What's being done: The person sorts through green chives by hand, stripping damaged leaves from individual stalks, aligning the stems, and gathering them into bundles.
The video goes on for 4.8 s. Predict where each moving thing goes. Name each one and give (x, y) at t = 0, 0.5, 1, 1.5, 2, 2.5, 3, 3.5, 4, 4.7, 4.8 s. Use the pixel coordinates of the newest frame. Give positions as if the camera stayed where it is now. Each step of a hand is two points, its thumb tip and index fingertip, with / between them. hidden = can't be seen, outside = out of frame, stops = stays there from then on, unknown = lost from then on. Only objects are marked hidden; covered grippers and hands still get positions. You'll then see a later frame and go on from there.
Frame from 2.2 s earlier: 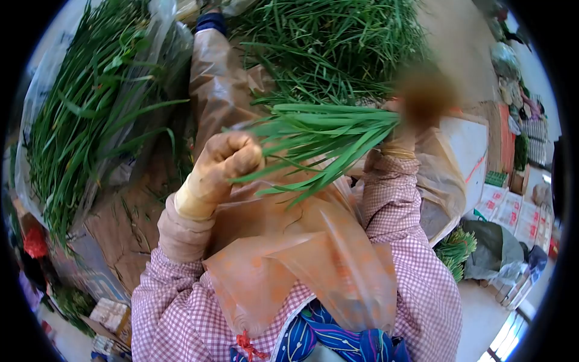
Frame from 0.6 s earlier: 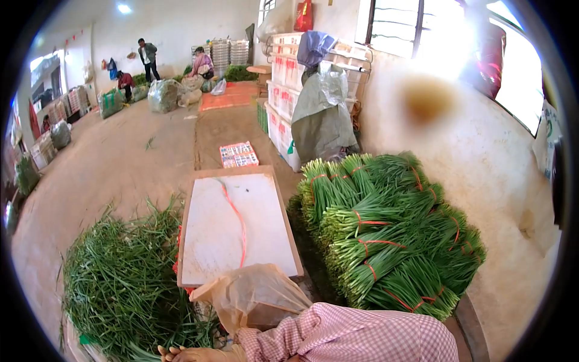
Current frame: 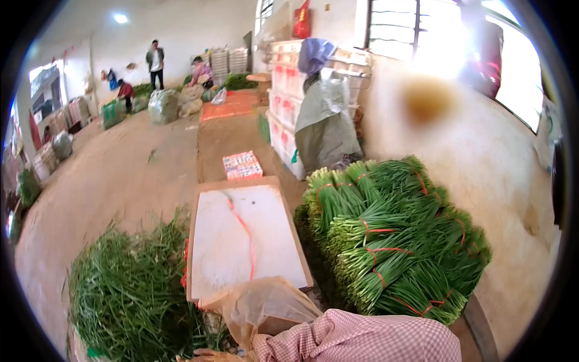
small bunch of green chives: outside outside outside outside outside outside (222, 332) (256, 231) (247, 244) (227, 273) (227, 273)
left hand: (183, 345)/(183, 339) outside/(172, 360) outside outside outside outside outside outside unknown
right hand: outside outside outside outside outside (188, 316)/(182, 311) outside (271, 234)/(258, 223) outside unknown

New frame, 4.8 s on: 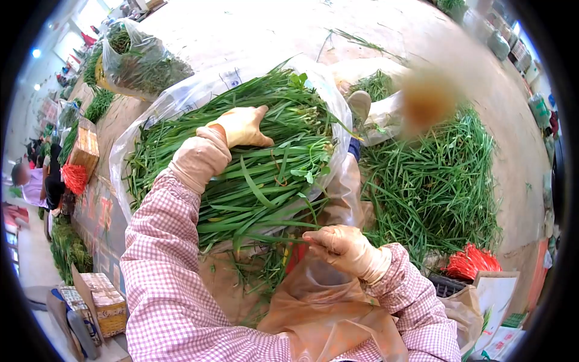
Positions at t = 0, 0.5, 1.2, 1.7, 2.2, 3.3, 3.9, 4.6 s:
thick bunch of green chives: (253, 109) (264, 110) (243, 86) (264, 99) (259, 122) (214, 161) (365, 257) (385, 294)
left hand: (268, 142)/(263, 109) (265, 144)/(273, 104) (237, 123)/(230, 73) (256, 139)/(239, 80) (246, 168)/(230, 94) (304, 236)/(304, 213) (221, 170)/(260, 154) (406, 288)/(401, 271)
right hand: (314, 251)/(309, 237) (312, 244)/(307, 232) (294, 136)/(316, 95) (273, 133)/(295, 104) (275, 124)/(285, 104) (267, 119)/(276, 90) (455, 232)/(446, 214) (459, 247)/(454, 236)

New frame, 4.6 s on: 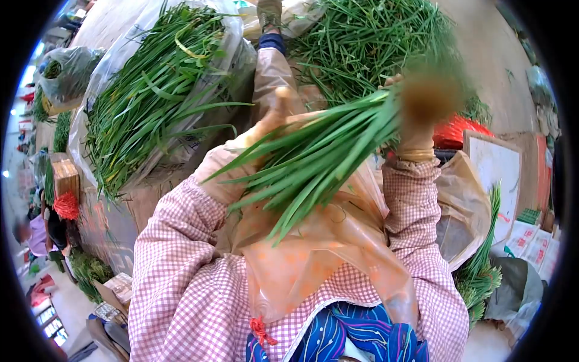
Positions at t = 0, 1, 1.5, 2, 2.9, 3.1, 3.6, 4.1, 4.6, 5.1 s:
thick bunch of green chives: (326, 149) (364, 102) (377, 27) (336, 98) (270, 154) (280, 158) (285, 159) (277, 165) (275, 169) (288, 160)
left hand: (329, 121)/(338, 119) (333, 132)/(324, 137) (379, 2)/(373, 5) (290, 142)/(290, 114) (241, 205)/(237, 173) (237, 209)/(235, 175) (235, 208)/(239, 168) (247, 204)/(241, 174) (243, 204)/(241, 169) (238, 206)/(241, 173)
right hand: (415, 86)/(403, 77) (410, 80)/(398, 78) (338, 95)/(309, 86) (386, 89)/(363, 75) (302, 126)/(306, 120) (355, 97)/(347, 91) (335, 99)/(336, 91) (269, 170)/(263, 161) (286, 138)/(289, 128) (351, 77)/(345, 83)

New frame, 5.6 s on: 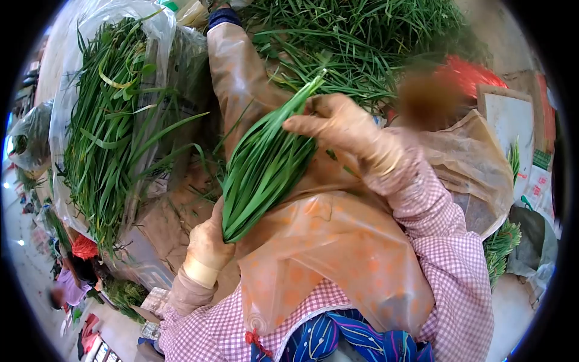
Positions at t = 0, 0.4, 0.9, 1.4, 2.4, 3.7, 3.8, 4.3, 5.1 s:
thick bunch of green chives: (267, 165) (268, 161) (269, 162) (269, 162) (257, 150) (251, 144) (254, 141) (253, 142) (258, 142)
left hand: (234, 232)/(222, 193) (233, 230)/(226, 196) (233, 229)/(226, 197) (227, 232)/(224, 200) (230, 230)/(223, 243) (225, 227)/(251, 209) (225, 226)/(252, 207) (225, 226)/(255, 208) (233, 221)/(236, 235)
right hand: (287, 122)/(294, 122) (362, 56)/(363, 56) (306, 95)/(303, 88) (304, 104)/(302, 99) (308, 91)/(305, 92) (295, 109)/(299, 110) (299, 107)/(303, 113) (298, 83)/(297, 83) (308, 85)/(312, 82)

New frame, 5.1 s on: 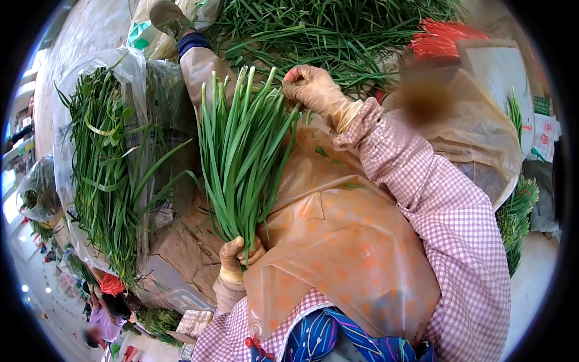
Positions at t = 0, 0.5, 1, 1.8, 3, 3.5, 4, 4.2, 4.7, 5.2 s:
thick bunch of green chives: (244, 156) (244, 160) (244, 160) (207, 15) (266, 162) (264, 171) (261, 171) (266, 163) (256, 198) (265, 173)
left hand: (235, 236)/(241, 249) (235, 237)/(243, 242) (235, 238)/(241, 244) (167, 86)/(183, 16) (222, 234)/(218, 197) (230, 236)/(218, 196) (232, 238)/(221, 201) (239, 234)/(225, 203) (223, 238)/(232, 203) (238, 243)/(223, 210)
right hand: (279, 90)/(283, 85) (289, 93)/(284, 89) (304, 62)/(302, 70) (323, 71)/(310, 85) (265, 101)/(268, 89) (261, 144)/(225, 102) (268, 32)/(260, 56) outside/(351, 4) (218, 196)/(214, 175) (277, 5)/(292, 15)

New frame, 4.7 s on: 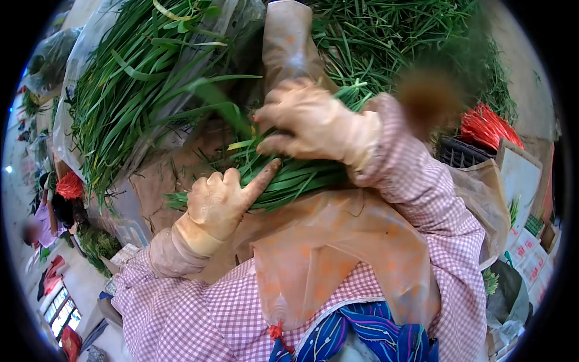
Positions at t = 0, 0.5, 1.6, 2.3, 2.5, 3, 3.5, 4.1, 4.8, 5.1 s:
thick bunch of green chives: (299, 167) (312, 149) (307, 141) (372, 97) (335, 139) (316, 153) (373, 167) (362, 167) (305, 173) (295, 156)
left hand: (238, 191)/(273, 160) (244, 203)/(256, 163) (255, 198)/(248, 160) (305, 126)/(334, 59) (256, 203)/(268, 149) (225, 165)/(203, 105) (383, 181)/(375, 101) (357, 168)/(364, 139) (305, 189)/(339, 135) (274, 164)/(311, 126)
right hand: (267, 146)/(269, 123) (426, 33)/(433, 49) (396, 70)/(391, 73) (406, 101)/(357, 90) (403, 103)/(364, 93) (385, 88)/(366, 91) (420, 116)/(385, 89) (454, 92)/(450, 78) (463, 65)/(459, 61) (439, 95)/(417, 75)

